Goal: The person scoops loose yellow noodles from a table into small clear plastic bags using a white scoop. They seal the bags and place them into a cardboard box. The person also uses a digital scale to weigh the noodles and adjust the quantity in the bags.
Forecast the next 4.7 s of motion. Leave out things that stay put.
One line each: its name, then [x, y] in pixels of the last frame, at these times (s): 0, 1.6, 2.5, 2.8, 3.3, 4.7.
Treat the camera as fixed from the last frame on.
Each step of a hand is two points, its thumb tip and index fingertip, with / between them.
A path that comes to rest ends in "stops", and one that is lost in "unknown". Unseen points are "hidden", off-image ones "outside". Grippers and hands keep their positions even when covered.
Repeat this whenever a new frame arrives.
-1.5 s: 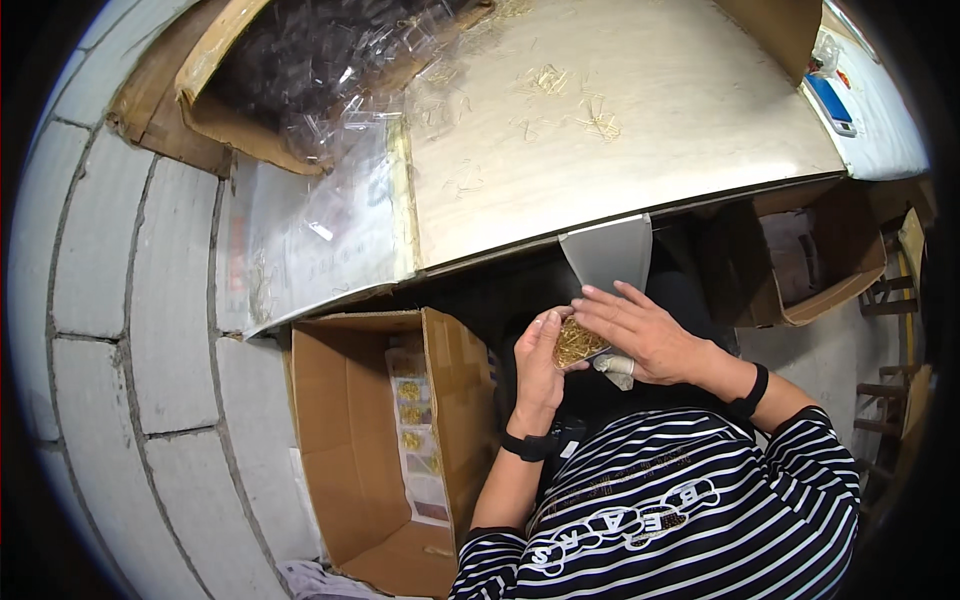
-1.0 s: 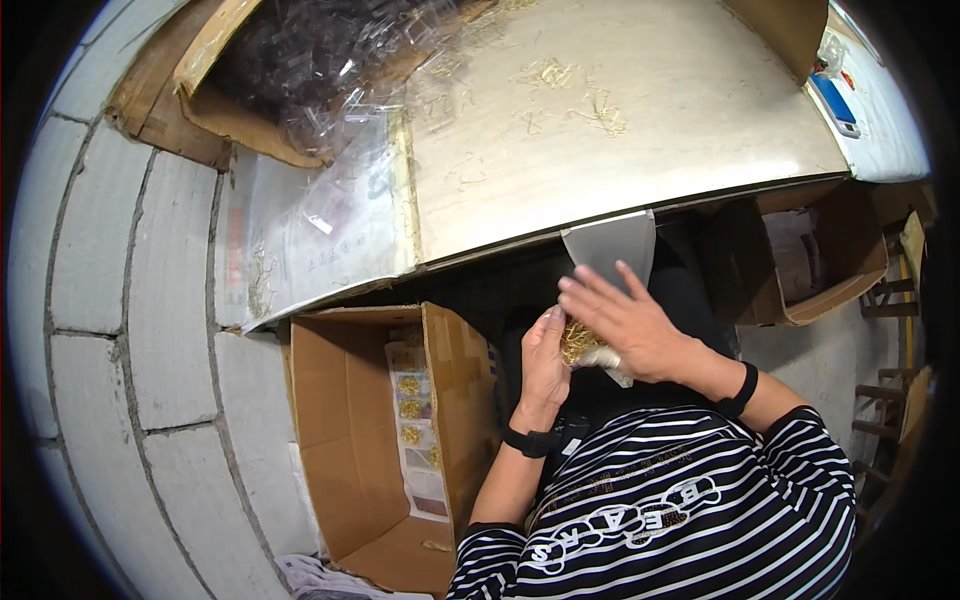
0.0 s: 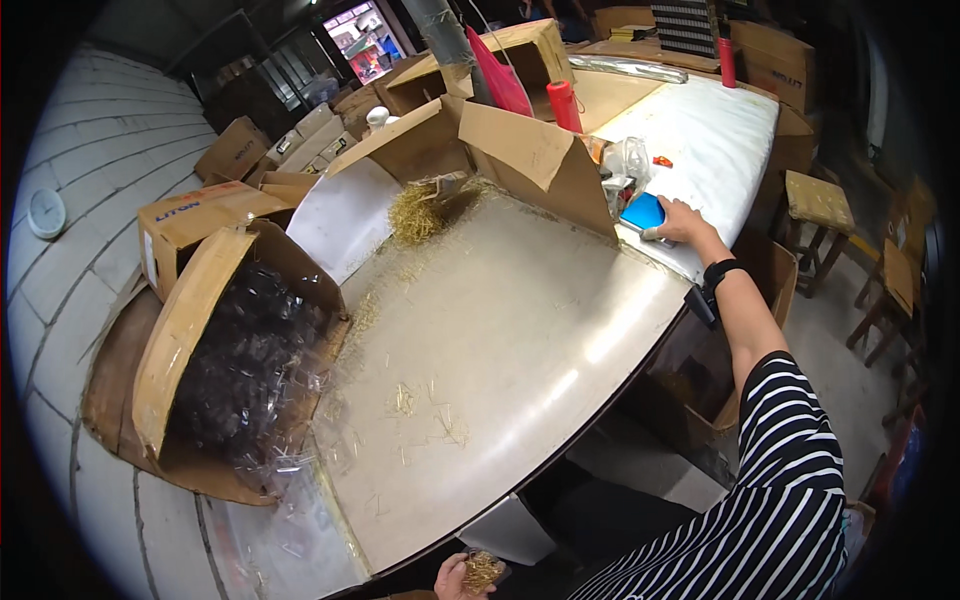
small clear plastic container of golden noodle-like pieces: [483, 571] [481, 525] [494, 512] [502, 504] [521, 509] [516, 525]
blue and white digital scale: [646, 214] [535, 376] stops
left hand: [460, 564]/[469, 555] [435, 523]/[462, 507] [450, 508]/[475, 492] [460, 503]/[482, 486] [490, 497]/[509, 490] [489, 509]/[509, 496]
right hand: [648, 241]/[660, 197] [602, 422]/[562, 415] [578, 462]/[559, 446] [543, 498]/[533, 474] [548, 490]/[540, 481] [548, 513]/[503, 493]

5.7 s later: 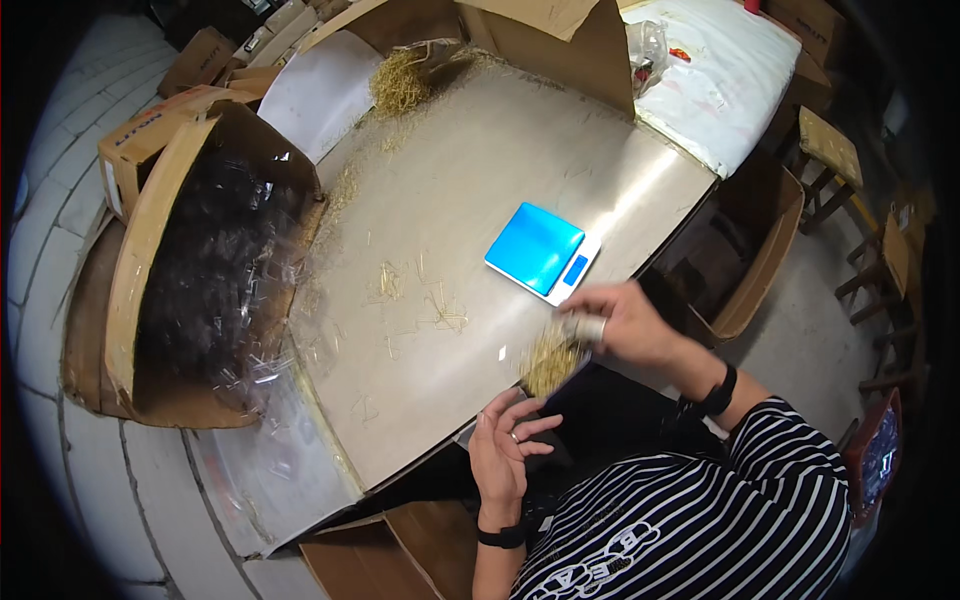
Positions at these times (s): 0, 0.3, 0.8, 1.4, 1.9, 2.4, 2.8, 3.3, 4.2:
small clear plastic container of golden noodle-like pieces: [552, 361] [539, 240] [532, 241] [532, 241] [532, 241] [530, 244] [477, 292] [471, 357] [500, 505]
left hand: [480, 412]/[520, 393] [493, 413]/[530, 404] [444, 363]/[458, 360] [485, 255]/[489, 271] [487, 255]/[494, 270] [502, 257]/[502, 268] [444, 308]/[449, 312] [438, 360]/[449, 337] [471, 497]/[492, 488]
right hand: [568, 327]/[556, 318] [545, 207]/[542, 203] [639, 205]/[632, 197] [639, 214]/[632, 199] [639, 216]/[629, 199] [609, 240]/[609, 213] [579, 292]/[593, 218] [546, 301]/[551, 228] [513, 365]/[482, 347]

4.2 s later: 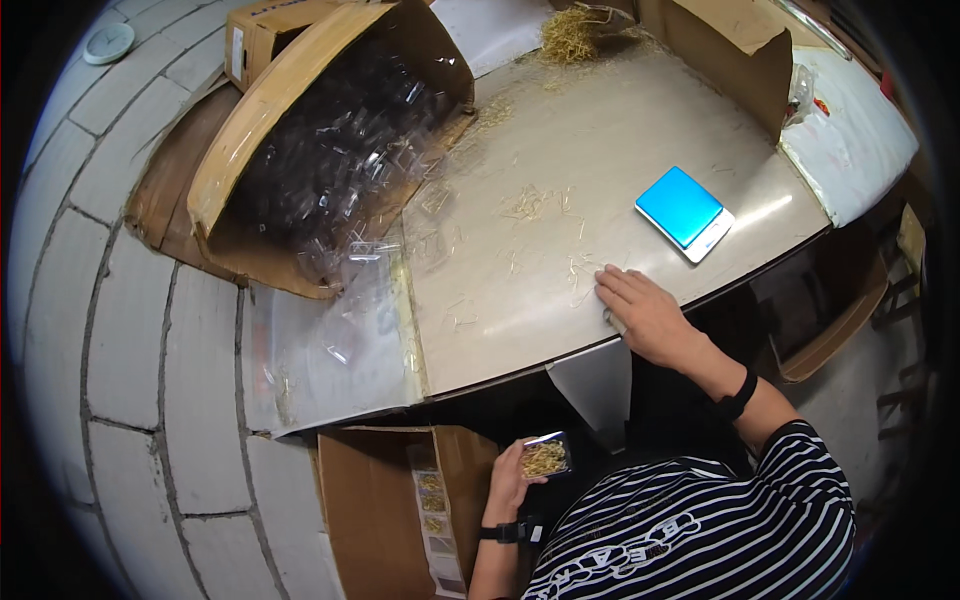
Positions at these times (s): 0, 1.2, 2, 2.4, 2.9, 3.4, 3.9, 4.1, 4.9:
small clear plastic container of golden noodle-like pieces: [545, 457] [615, 435] [576, 460] [600, 458] [592, 453] [579, 447] [570, 434] [571, 430] [566, 424]
left hand: [517, 441]/[538, 440] [596, 413]/[613, 412] [560, 434]/[573, 426] [588, 434]/[597, 424] [572, 429]/[585, 419] [555, 429]/[559, 420] [541, 417]/[549, 410] [543, 414]/[551, 408] [538, 407]/[544, 402]
right hand: [620, 318]/[600, 290] [664, 415]/[648, 401] [610, 460]/[580, 445] [604, 435]/[592, 415] [606, 433]/[600, 425] [677, 260]/[711, 198] [746, 250]/[742, 224] [728, 281]/[707, 260] [662, 256]/[683, 187]

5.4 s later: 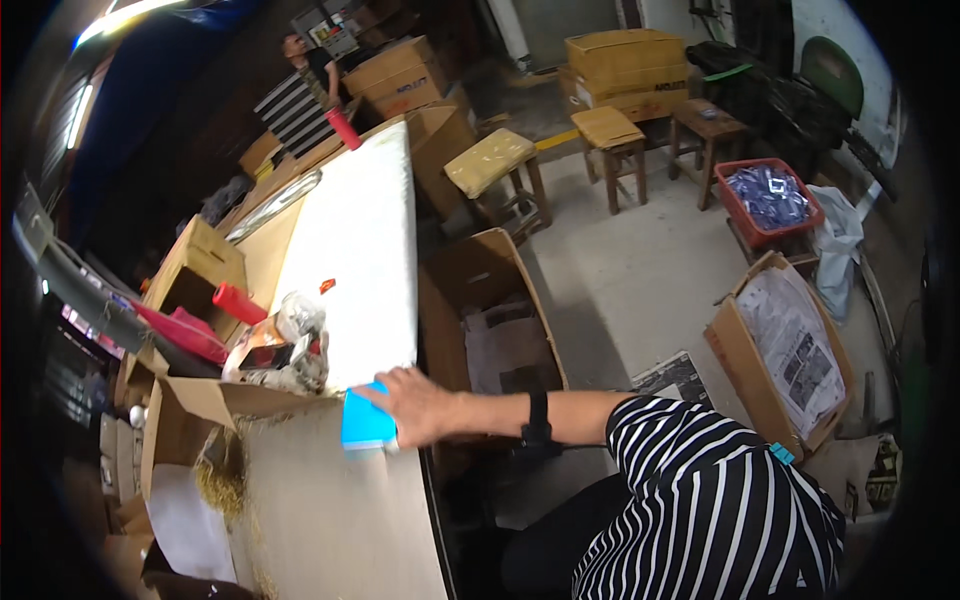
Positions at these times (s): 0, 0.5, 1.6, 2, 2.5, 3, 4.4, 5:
blue and white digital scale: [374, 417] [353, 320] [349, 507] stops
right hand: [392, 442]/[359, 386] [370, 310]/[363, 281] outside outside unknown

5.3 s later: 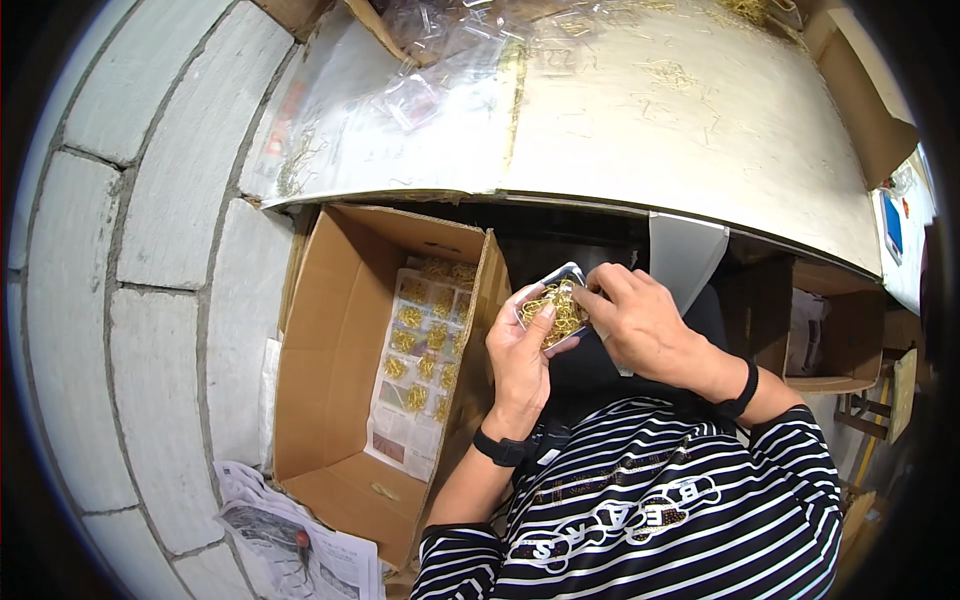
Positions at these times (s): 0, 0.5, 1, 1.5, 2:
small clear plastic container of golden noodle-like pieces: [554, 307] [549, 301] [556, 302] [333, 376] [406, 400]
left hand: [550, 305]/[545, 287] [538, 306]/[530, 286] [519, 298]/[534, 282] [305, 379]/[318, 366] [390, 408]/[391, 403]
right hand: [598, 317]/[581, 293] [625, 315]/[587, 272] [631, 310]/[595, 264] [619, 302]/[574, 284] [628, 333]/[603, 312]

